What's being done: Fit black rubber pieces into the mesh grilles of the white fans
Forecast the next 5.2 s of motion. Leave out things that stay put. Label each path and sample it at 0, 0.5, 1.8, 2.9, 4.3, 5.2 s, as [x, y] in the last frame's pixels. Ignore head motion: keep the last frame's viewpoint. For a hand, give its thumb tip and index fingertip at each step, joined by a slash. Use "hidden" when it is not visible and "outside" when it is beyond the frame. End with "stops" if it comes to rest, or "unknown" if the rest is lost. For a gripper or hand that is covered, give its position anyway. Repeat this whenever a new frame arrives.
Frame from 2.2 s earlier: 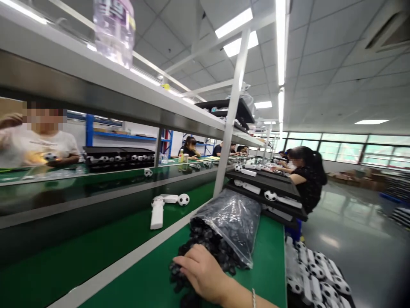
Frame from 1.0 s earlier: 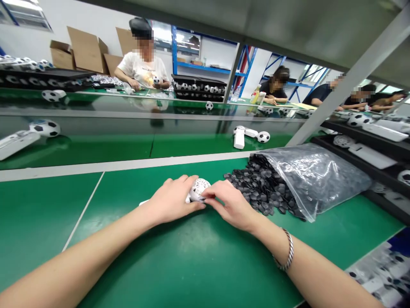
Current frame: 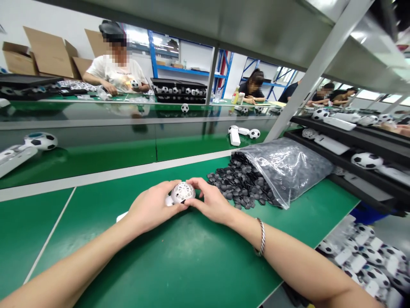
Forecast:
black rubber piece: [183, 202] [174, 201] [174, 199] [175, 201] hidden hidden
black rubber piece: hidden hidden [187, 198] [188, 201] [170, 206] [169, 206]
black rubber piece: hidden hidden hidden hidden [198, 188] [183, 204]
left hand: [186, 203]/[183, 184] [165, 197]/[184, 182] [189, 207]/[185, 180] [188, 203]/[187, 182] [184, 212]/[190, 183] [183, 208]/[192, 188]
right hand: [188, 196]/[187, 183] [209, 183]/[208, 182] [197, 194]/[185, 199] [189, 199]/[185, 187] [201, 188]/[198, 187] [187, 203]/[187, 196]

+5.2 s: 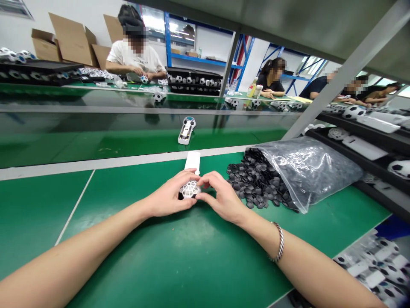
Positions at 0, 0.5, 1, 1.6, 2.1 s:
black rubber piece: [194, 196] [197, 201] [183, 192] [179, 191] [179, 192]
black rubber piece: hidden hidden [225, 185] [216, 183] [205, 186]
left hand: [194, 200]/[204, 181] [199, 203]/[204, 187] [191, 195]/[196, 176] stops
right hand: [199, 195]/[199, 188] [206, 183]/[212, 177] [227, 185]/[226, 185] [217, 183]/[216, 185] [208, 187]/[204, 186]

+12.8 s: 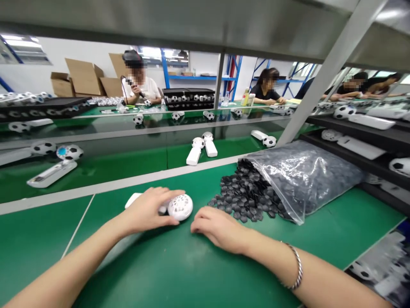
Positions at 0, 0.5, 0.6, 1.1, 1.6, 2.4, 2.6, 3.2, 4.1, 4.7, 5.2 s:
white handheld fan: [176, 206] [188, 207] [188, 208] [188, 206] [182, 203] [188, 209] stops
black rubber piece: hidden [192, 219] [192, 217] [190, 214] [178, 210] stops
black rubber piece: hidden hidden hidden hidden hidden [199, 210] [195, 218] [194, 214] stops
left hand: [177, 219]/[183, 193] [196, 223]/[195, 191] [196, 223]/[196, 192] [193, 218]/[195, 196] [171, 205]/[186, 190] [188, 223]/[194, 194] [194, 222]/[192, 192] stops
right hand: [198, 228]/[192, 233] [197, 219]/[192, 216] [196, 218]/[193, 211] [194, 216]/[192, 193] [216, 197]/[214, 198] [204, 211]/[202, 211] [199, 217]/[198, 217] [197, 214]/[197, 201] [195, 214]/[195, 197] [195, 216]/[189, 195] [208, 194]/[204, 192]

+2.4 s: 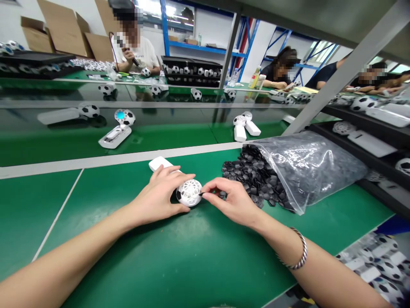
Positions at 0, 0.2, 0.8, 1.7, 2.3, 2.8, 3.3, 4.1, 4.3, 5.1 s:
black rubber piece: [201, 193] [195, 202] [194, 197] [194, 198] [193, 198] [193, 198] [182, 197] [178, 201] [179, 201] [174, 201]
black rubber piece: hidden hidden hidden hidden hidden hidden [213, 183] [198, 193] [195, 201] [199, 206]
left hand: [187, 206]/[195, 177] [194, 205]/[193, 175] [194, 200]/[193, 176] [195, 200]/[193, 178] [194, 200]/[193, 178] [194, 203]/[193, 176] [191, 202]/[195, 177] [191, 205]/[198, 184] [191, 205]/[198, 185] [183, 206]/[198, 189]
right hand: [206, 195]/[204, 195] [200, 201]/[199, 201] [198, 197]/[199, 185] [196, 197]/[197, 180] [195, 199]/[190, 178] [211, 178]/[206, 176] [214, 183]/[213, 182] [204, 195]/[197, 194] [201, 199]/[193, 204] [200, 207]/[199, 207]

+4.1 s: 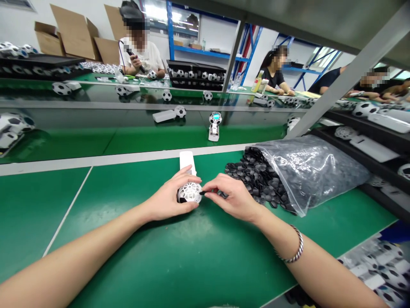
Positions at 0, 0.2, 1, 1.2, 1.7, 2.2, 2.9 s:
black rubber piece: [202, 192] [200, 200] [203, 205] [203, 197] [204, 195] [202, 197] [198, 206]
left hand: [195, 204]/[202, 184] [195, 204]/[202, 184] [188, 204]/[203, 189] [187, 211]/[206, 193] [190, 209]/[204, 190] [191, 209]/[204, 188] [192, 208]/[205, 193]
right hand: [208, 194]/[202, 193] [206, 198]/[198, 202] [203, 206]/[203, 206] [206, 198]/[202, 197] [208, 197]/[199, 195] [207, 198]/[205, 197] [200, 205]/[204, 204]

